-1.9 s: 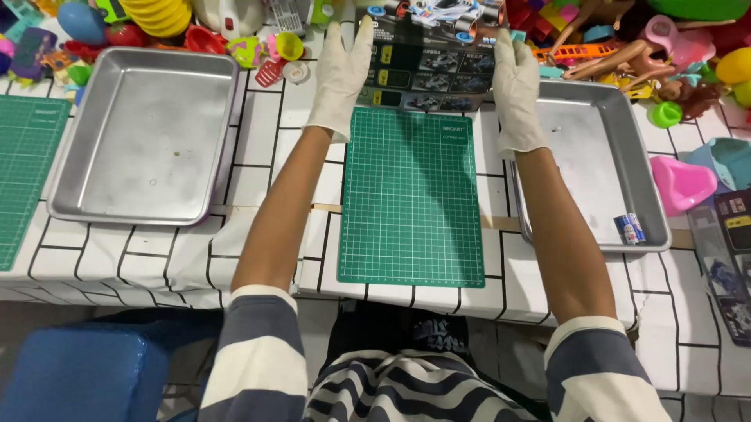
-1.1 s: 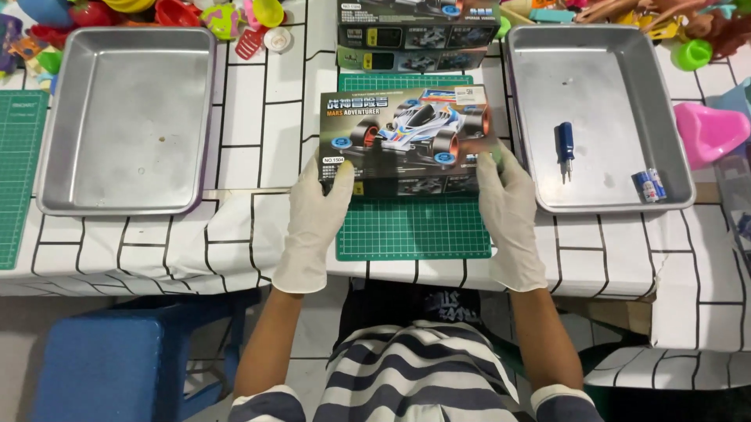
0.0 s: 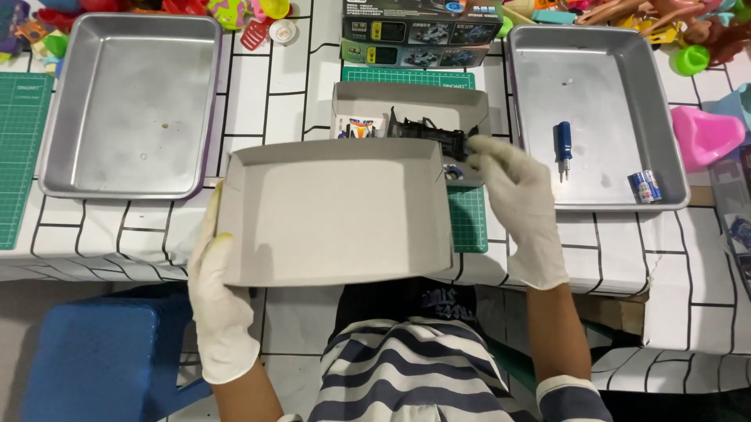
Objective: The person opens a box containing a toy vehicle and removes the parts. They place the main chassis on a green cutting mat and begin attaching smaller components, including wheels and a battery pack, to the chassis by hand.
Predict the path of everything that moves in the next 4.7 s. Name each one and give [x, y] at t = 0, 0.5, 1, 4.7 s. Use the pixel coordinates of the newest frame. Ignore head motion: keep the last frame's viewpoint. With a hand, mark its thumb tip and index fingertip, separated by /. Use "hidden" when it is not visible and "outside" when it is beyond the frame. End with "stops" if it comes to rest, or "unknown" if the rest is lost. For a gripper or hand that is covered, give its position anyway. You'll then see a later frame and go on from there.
printed toy car box lid: [337, 213] [329, 250] [349, 239] [414, 198]
gray cardboard box base: [411, 120] [426, 127] [423, 136] [538, 104]
colorful sticker sheet: [359, 128] [373, 113] [382, 116] [478, 67]
black toy car chassis: [428, 134] [448, 136] [446, 143] hidden
left hand: [223, 234]/[221, 189] [230, 273]/[226, 236] [259, 251]/[254, 218] [376, 241]/[320, 180]
right hand: [485, 161]/[470, 142] [503, 146]/[506, 152] [407, 110]/[425, 102] [497, 65]/[497, 41]

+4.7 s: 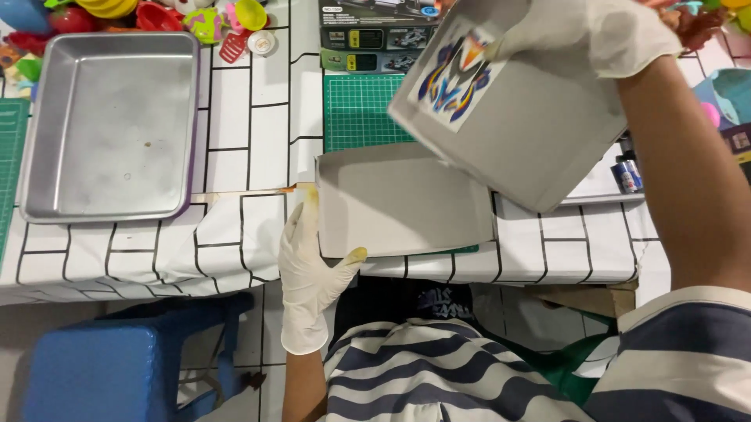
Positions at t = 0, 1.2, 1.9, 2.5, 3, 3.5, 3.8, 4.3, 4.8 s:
gray cardboard box base: [516, 105] [409, 192] [400, 199] [350, 158] [254, 140] stops
colorful sticker sheet: [455, 73] [360, 196] [351, 199] [300, 173] [250, 191] stops
black toy car chassis: hidden [555, 135] [555, 135] [555, 135] [555, 135] [555, 135] [579, 123] [565, 100] [588, 125]
left hand: [367, 250]/[307, 192] [382, 252]/[317, 195] [381, 261]/[311, 202] [322, 223]/[302, 227] [298, 202]/[275, 208] [301, 213]/[278, 184] [332, 252]/[322, 227] [345, 256]/[340, 238] [349, 257]/[346, 240]
right hand: [474, 70]/[472, 45] [515, 114]/[516, 95] [450, 226]/[470, 184] [515, 230]/[502, 189] [492, 232]/[489, 201] [567, 161]/[585, 142] [590, 155]/[600, 138] [595, 119]/[584, 123] [625, 128]/[607, 142]

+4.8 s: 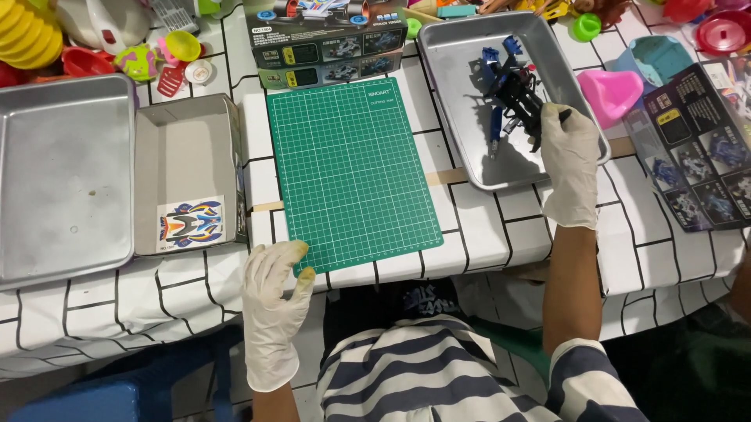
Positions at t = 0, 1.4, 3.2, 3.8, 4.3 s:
black toy car chassis: [522, 103] [344, 183] stops
small black wheel: hidden hidden [354, 288] [409, 229] [427, 195]
left hand: [310, 268]/[305, 251] [357, 221]/[344, 207] [369, 289]/[358, 256] [422, 234]/[405, 189] [412, 240]/[388, 193]
right hand: [554, 101]/[542, 116] [517, 60]/[501, 56] [526, 165]/[518, 176] [433, 221]/[417, 204] [435, 202]/[431, 181]

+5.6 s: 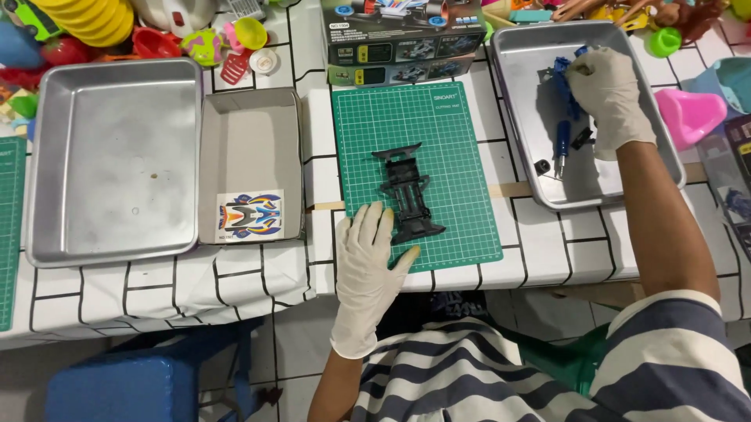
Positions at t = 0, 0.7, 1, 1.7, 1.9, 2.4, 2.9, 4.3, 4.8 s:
black toy car chassis: [407, 193] [407, 193] [407, 193] [421, 215] [421, 218] [420, 213] stops
left hand: [419, 246]/[390, 212] [418, 247]/[394, 215] [422, 246]/[383, 206] [445, 262]/[396, 192] [445, 261]/[395, 192] [446, 260]/[395, 191] [445, 260]/[394, 192] [406, 234]/[396, 192] [386, 229]/[394, 194]
right hand: [575, 73]/[567, 69] [565, 76]/[560, 67] [567, 74]/[559, 72] [428, 182]/[408, 167] [423, 191]/[398, 167] [425, 192]/[407, 156] [420, 203]/[403, 170] [633, 102]/[614, 94] [633, 109]/[619, 99]

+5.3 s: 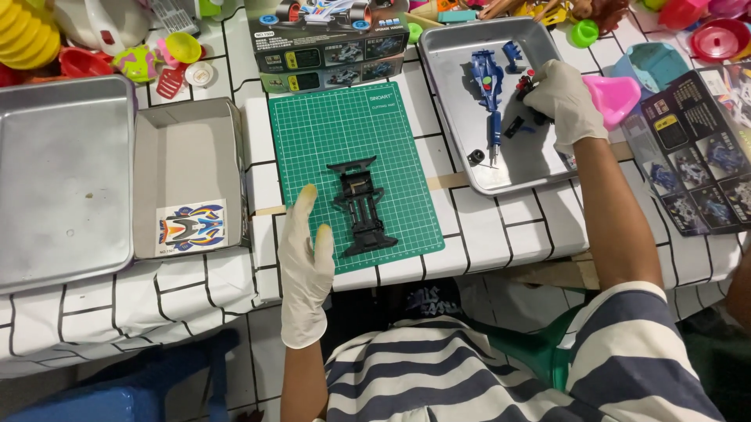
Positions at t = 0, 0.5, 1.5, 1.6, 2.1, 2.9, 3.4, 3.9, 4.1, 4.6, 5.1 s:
left hand: [322, 231]/[308, 187] [327, 224]/[314, 203] [327, 221]/[319, 203] stops
right hand: [541, 102]/[536, 82] [532, 90]/[518, 82] [520, 69]/[515, 59] [522, 70]/[513, 58] [532, 107]/[523, 94] [560, 97]/[545, 99] [544, 97]/[535, 81] [561, 146]/[554, 128] [568, 108]/[549, 100] [520, 88]/[520, 64] [501, 63]/[491, 49]

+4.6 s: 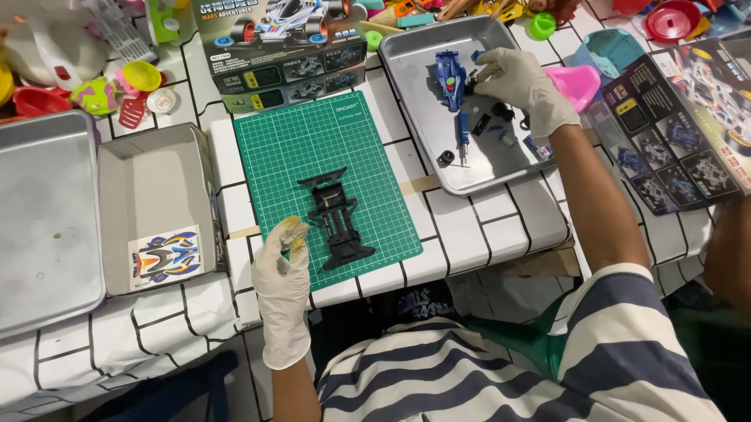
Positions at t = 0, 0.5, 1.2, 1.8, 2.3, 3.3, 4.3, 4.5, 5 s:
left hand: [301, 238]/[295, 220] [301, 238]/[294, 221] [299, 239]/[294, 221] [304, 242]/[296, 219] [326, 236]/[303, 210] [371, 256]/[305, 197] stops
right hand: [483, 86]/[480, 63] [460, 63]/[449, 51] [487, 85]/[473, 67] [462, 91]/[454, 53] [359, 157]/[329, 116] [343, 194]/[320, 177] [336, 193]/[317, 187] [338, 194]/[316, 186] [339, 199]/[318, 181]

